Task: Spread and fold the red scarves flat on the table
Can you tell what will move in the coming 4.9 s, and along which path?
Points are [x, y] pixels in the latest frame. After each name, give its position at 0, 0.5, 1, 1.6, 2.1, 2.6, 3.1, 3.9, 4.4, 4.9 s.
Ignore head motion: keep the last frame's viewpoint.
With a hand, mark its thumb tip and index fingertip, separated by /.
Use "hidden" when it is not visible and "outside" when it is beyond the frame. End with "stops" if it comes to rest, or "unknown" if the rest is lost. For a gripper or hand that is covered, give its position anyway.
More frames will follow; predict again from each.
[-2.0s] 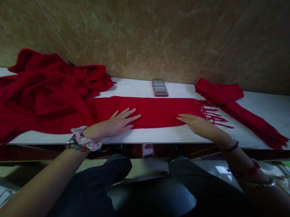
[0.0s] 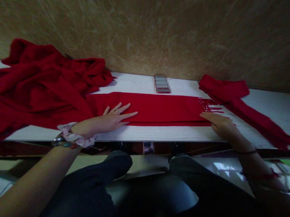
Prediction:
red fringed scarf: [146, 108] [146, 109] [148, 109] [151, 109] [150, 109] [148, 100] [147, 101] [148, 105] stops
left hand: [126, 121]/[135, 114] [127, 122]/[140, 119] [140, 116]/[144, 115] [155, 113]/[156, 104] [156, 113]/[156, 103] [160, 124]/[162, 112] [148, 118]/[154, 112] [138, 113]/[147, 112] [138, 113]/[142, 113] [136, 112]/[141, 110]
right hand: [212, 121]/[198, 117] [211, 121]/[199, 121] [217, 121]/[205, 123] [201, 118]/[197, 110] [179, 111]/[177, 103] [210, 120]/[203, 118] [203, 122]/[193, 120] [210, 125]/[202, 123] [211, 124]/[205, 125] [211, 121]/[208, 122]

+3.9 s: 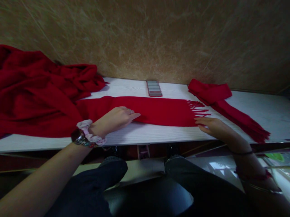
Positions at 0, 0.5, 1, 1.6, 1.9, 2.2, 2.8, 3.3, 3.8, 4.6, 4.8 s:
red fringed scarf: [141, 109] [141, 109] [141, 109] [141, 107] [141, 107] [141, 108] [140, 108] [140, 109] [143, 112] [145, 112] [146, 115]
left hand: [131, 117]/[140, 116] [131, 117]/[135, 117] [129, 116]/[134, 114] [127, 113]/[136, 111] [124, 112]/[136, 110] [124, 111]/[133, 108] [122, 112]/[131, 109] [121, 111]/[126, 104] [135, 124]/[137, 120] [142, 121]/[142, 123] [139, 124]/[144, 123]
right hand: [200, 125]/[193, 124] [200, 124]/[196, 125] [200, 121]/[198, 123] [202, 119]/[194, 120] [204, 119]/[198, 121] [202, 121]/[197, 123] [197, 120]/[193, 119] [212, 115]/[207, 117] [204, 125]/[201, 125] [209, 121]/[205, 121] [208, 125]/[206, 126]

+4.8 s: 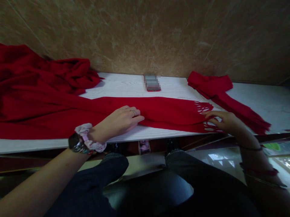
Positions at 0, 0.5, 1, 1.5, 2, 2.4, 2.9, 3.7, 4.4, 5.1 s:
red fringed scarf: [144, 110] [145, 109] [139, 101] [151, 101] [148, 99] [143, 93] [143, 94] [138, 101] stops
left hand: [138, 120]/[142, 119] [129, 115]/[144, 113] [118, 109]/[132, 100] [145, 110]/[148, 109] [143, 113]/[145, 113] [146, 110]/[150, 113] [156, 114]/[156, 114] [164, 117]/[169, 112] stops
right hand: [208, 119]/[206, 120] [207, 125]/[207, 128] [190, 108]/[189, 111] [191, 108]/[191, 110] [191, 109]/[191, 112] [193, 108]/[193, 110] [193, 112]/[192, 116] [177, 94]/[175, 92] [171, 98]/[166, 93] [191, 110]/[185, 109]

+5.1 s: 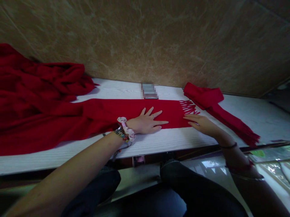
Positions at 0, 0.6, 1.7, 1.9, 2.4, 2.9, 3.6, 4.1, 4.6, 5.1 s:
red fringed scarf: [135, 109] [135, 110] [134, 109] [134, 111] [134, 112] [133, 111] [132, 112] [132, 111] [125, 110] [123, 110]
left hand: [162, 128]/[167, 123] [162, 128]/[168, 121] [165, 129]/[166, 122] [165, 129]/[168, 122] [174, 122]/[174, 117] [175, 126]/[168, 109] [175, 126]/[165, 107] [172, 128]/[163, 108] [166, 131]/[158, 110] [166, 130]/[158, 109]
right hand: [189, 121]/[182, 119] [196, 128]/[190, 127] [191, 122]/[185, 123] [191, 125]/[186, 126] [192, 125]/[188, 129] [182, 115]/[180, 109] [176, 111]/[177, 102] [190, 109]/[188, 104] [182, 104]/[181, 103] [182, 104]/[181, 103]

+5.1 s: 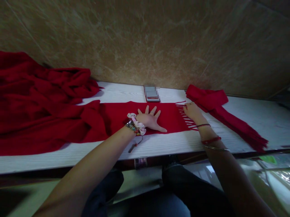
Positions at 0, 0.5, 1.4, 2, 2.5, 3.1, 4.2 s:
red fringed scarf: [126, 113] [126, 114] [125, 115] [124, 116] [122, 116] [118, 114] [139, 119]
left hand: [168, 133]/[160, 112] [168, 132]/[160, 111] [168, 132]/[160, 111] [168, 131]/[160, 111] [156, 125]/[151, 112] unknown
right hand: [184, 106]/[184, 105] [200, 119]/[199, 117] [187, 124]/[186, 117] [170, 119]/[168, 111] [168, 116]/[167, 108] [163, 122]/[161, 113] [172, 118]/[171, 110]

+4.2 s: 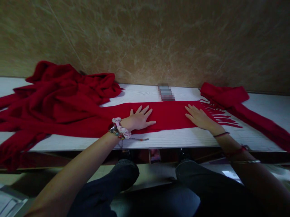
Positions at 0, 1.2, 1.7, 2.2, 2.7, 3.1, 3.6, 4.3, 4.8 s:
red fringed scarf: [155, 116] [140, 119] [139, 120] [145, 118] [146, 119] [150, 119] [139, 120] stops
right hand: [187, 115]/[185, 108] [164, 124]/[161, 115] [165, 124]/[161, 115] [160, 125]/[155, 114] [156, 130]/[154, 116] [154, 127]/[156, 111] [149, 125]/[151, 112] [149, 124]/[151, 112] unknown

